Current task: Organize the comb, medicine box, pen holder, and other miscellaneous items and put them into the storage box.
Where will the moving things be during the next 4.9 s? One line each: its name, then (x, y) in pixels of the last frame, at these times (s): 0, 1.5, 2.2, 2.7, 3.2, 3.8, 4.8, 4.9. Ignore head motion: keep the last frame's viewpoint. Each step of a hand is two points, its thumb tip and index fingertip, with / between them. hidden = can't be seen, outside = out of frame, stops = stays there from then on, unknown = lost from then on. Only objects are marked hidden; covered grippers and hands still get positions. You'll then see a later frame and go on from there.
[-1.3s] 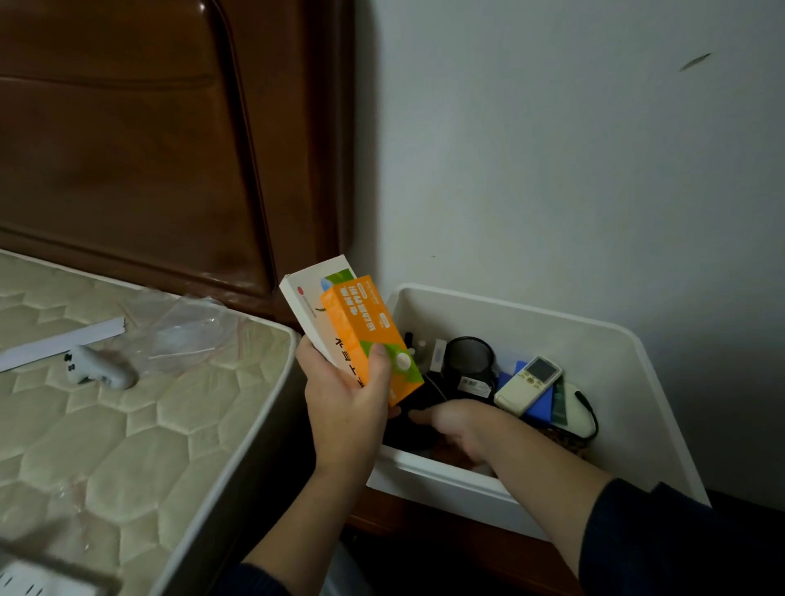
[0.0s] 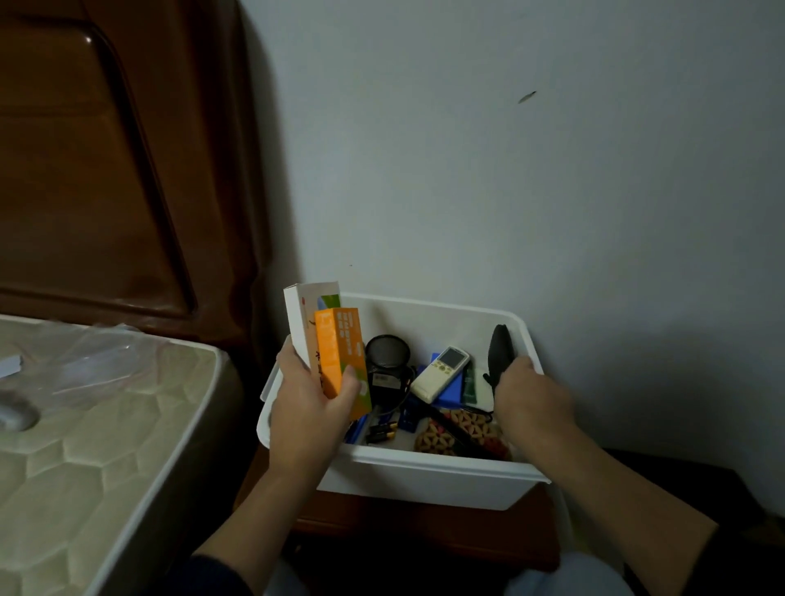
orange and white medicine boxes: (329, 347) (243, 281) (244, 290) (282, 291) (322, 333) (273, 365) stops
black power bank: (500, 356) (463, 387) stops
left hand: (350, 365)/(307, 340) (300, 352)/(256, 337) (301, 356)/(264, 340) (340, 337)/(313, 314) (304, 353)/(295, 323) (285, 367)/(281, 349) stops
right hand: (513, 400)/(524, 377) (318, 438)/(309, 418) (343, 394)/(344, 399) (327, 314)/(327, 312) (340, 332)/(342, 343) (290, 395)/(296, 404) (331, 407)/(334, 412) (337, 367)/(334, 367)

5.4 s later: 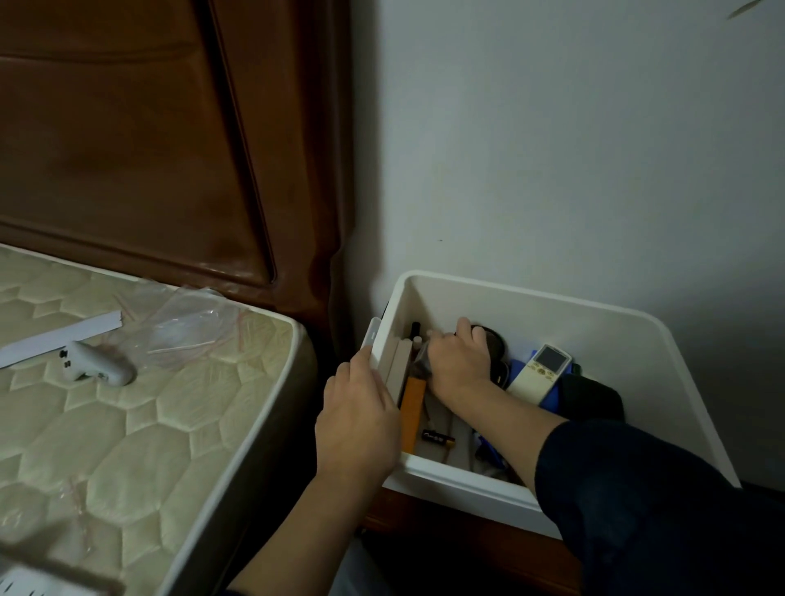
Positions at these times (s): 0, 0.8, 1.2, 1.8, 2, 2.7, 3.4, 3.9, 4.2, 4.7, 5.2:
small pale blue box: (423, 355) (448, 375) (424, 437) (422, 435) (423, 437) (423, 437) (423, 437) (423, 437) hidden hidden hidden
black mesh pen holder: (489, 350) (489, 350) (489, 350) (489, 350) (489, 350) (483, 368) (521, 340) (445, 380) (459, 396) (450, 392) (501, 376)
blue pen: (498, 451) (498, 451) (498, 451) (498, 451) (498, 451) (498, 451) (498, 451) (498, 451) (472, 410) (522, 434) (549, 295)
left hand: (376, 364)/(368, 336) (378, 366)/(370, 339) (379, 372)/(370, 344) (377, 369)/(369, 342) (378, 368)/(369, 340) (445, 394)/(451, 348) (483, 367)/(436, 329) (456, 374)/(391, 334) (468, 399)/(402, 354) (469, 393)/(398, 339) (495, 379)/(427, 321)
right hand: (440, 365)/(438, 351) (434, 376)/(451, 356) (425, 446)/(430, 438) (414, 456)/(434, 466) (420, 461)/(434, 466) (467, 397)/(494, 333) (488, 385)/(494, 290) (495, 417)/(499, 421) (483, 447)/(485, 420) (545, 430)/(562, 433) (556, 264)/(555, 270)

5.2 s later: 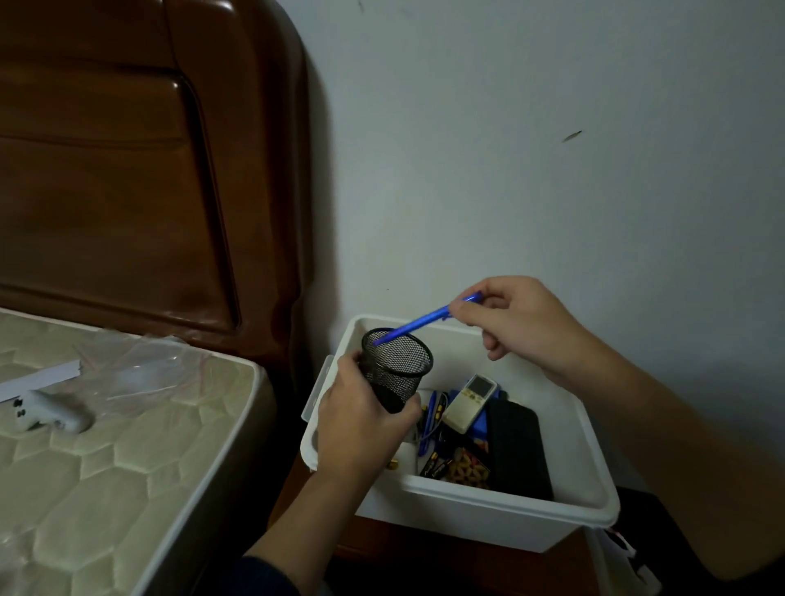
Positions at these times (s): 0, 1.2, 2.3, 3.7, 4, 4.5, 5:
black mesh pen holder: (394, 369) (370, 375) (373, 378) (466, 368) (468, 369) (483, 361) (478, 345)
blue pen: (427, 320) (364, 357) (368, 358) (469, 341) (470, 343) (496, 334) (499, 320)
blue pen: (428, 418) (431, 403) (401, 336) (479, 355) (480, 355) (505, 345) (500, 328)
white data cable: (386, 402) (386, 402) (386, 402) (423, 413) (426, 411) (438, 377) (406, 341)
left hand: (419, 395)/(367, 352) (399, 398)/(346, 367) (404, 397)/(354, 361) (413, 434)/(397, 391) (409, 417)/(402, 407) (430, 386)/(424, 406) (375, 323)/(390, 364)
right hand: (452, 304)/(453, 308) (430, 432)/(416, 426) (412, 301)/(414, 285) (443, 370)/(483, 339) (445, 370)/(484, 339) (469, 349)/(506, 334) (458, 334)/(504, 314)

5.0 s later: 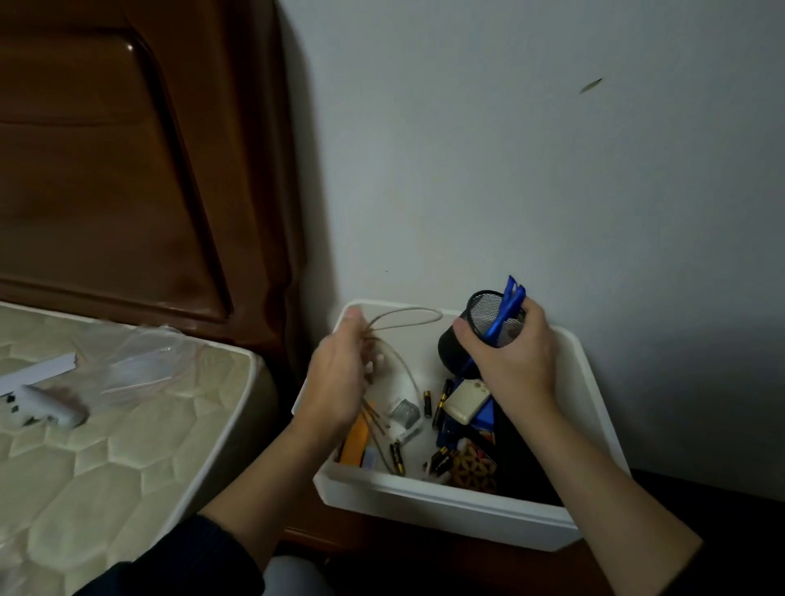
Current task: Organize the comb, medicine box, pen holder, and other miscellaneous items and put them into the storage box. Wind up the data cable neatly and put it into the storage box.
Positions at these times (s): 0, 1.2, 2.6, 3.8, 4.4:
black mesh pen holder: (481, 333) (398, 378) (400, 386) stops
blue pen: (504, 305) (402, 361) (391, 361) stops
blue pen: (505, 313) (415, 359) stops
white data cable: (386, 338) (342, 377) (344, 375) outside (526, 488)
left hand: (362, 312)/(380, 357) (305, 353)/(314, 390) (307, 343)/(321, 382) outside (443, 339)/(500, 340)
right hand: (458, 321)/(511, 296) (387, 391)/(418, 350) (403, 351)/(415, 333) outside outside

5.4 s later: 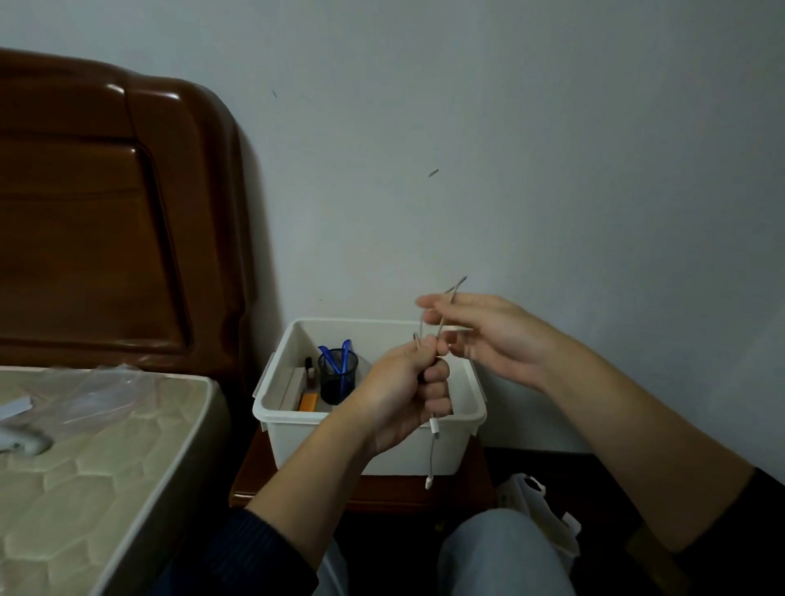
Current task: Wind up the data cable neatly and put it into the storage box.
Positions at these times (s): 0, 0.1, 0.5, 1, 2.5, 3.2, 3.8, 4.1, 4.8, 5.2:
white data cable: (437, 338) (433, 331) (446, 339) (437, 373) (414, 296) (424, 335) (396, 337) (366, 298) (327, 309) (319, 316)
left hand: (434, 341)/(445, 354) (434, 337)/(447, 350) (448, 351)/(473, 371) (438, 327)/(434, 366) (404, 299)/(386, 315) (433, 369)/(424, 382) (369, 306)/(357, 350) (351, 287)/(365, 317) (337, 294)/(339, 307) (325, 304)/(331, 316)
right hand: (433, 307)/(420, 313) (437, 308)/(424, 317) (465, 287)/(455, 300) (437, 380)/(397, 319) (417, 342)/(406, 355) (435, 319)/(445, 337) (394, 342)/(390, 364) (370, 299)/(358, 312) (334, 323)/(328, 313) (335, 333)/(328, 325)

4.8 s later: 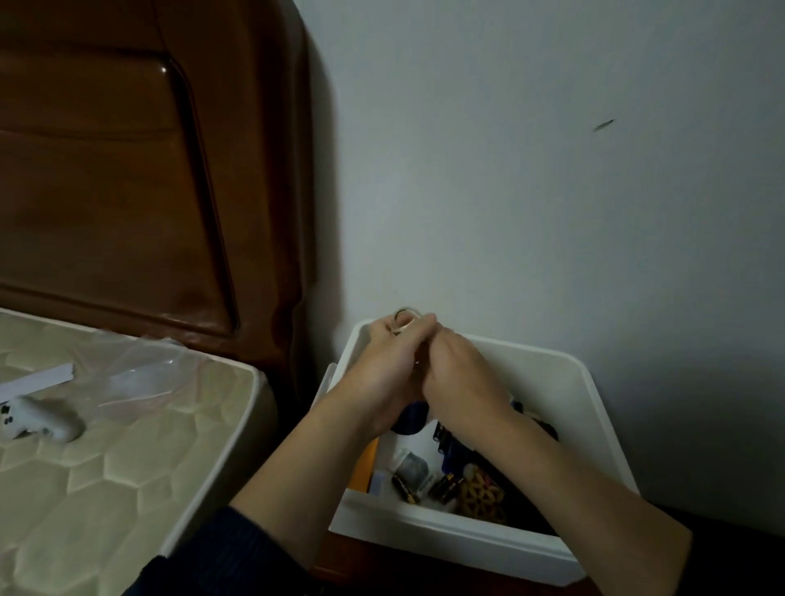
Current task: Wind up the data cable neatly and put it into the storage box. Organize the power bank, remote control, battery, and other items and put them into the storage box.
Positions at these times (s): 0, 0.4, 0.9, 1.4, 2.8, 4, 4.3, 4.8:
black power bank: (543, 490) (543, 490) (543, 490) (543, 490) (538, 482) (513, 394) (520, 392) (527, 388)
white data cable: (408, 322) (395, 324) (395, 355) (406, 389) (417, 385) (410, 392) stops
left hand: (433, 316)/(429, 328) (406, 314)/(414, 334) (381, 347)/(379, 322) (372, 362)/(349, 328) (399, 389)/(410, 369) (416, 490)/(426, 455) (416, 502)/(411, 472) (421, 481)/(413, 471)
right hand: (421, 353)/(412, 333) (417, 358)/(406, 344) (396, 351)/(385, 364) (416, 385)/(424, 386) (490, 462)/(515, 448) (512, 398)/(531, 356) (519, 392)/(540, 356) (526, 387)/(551, 355)

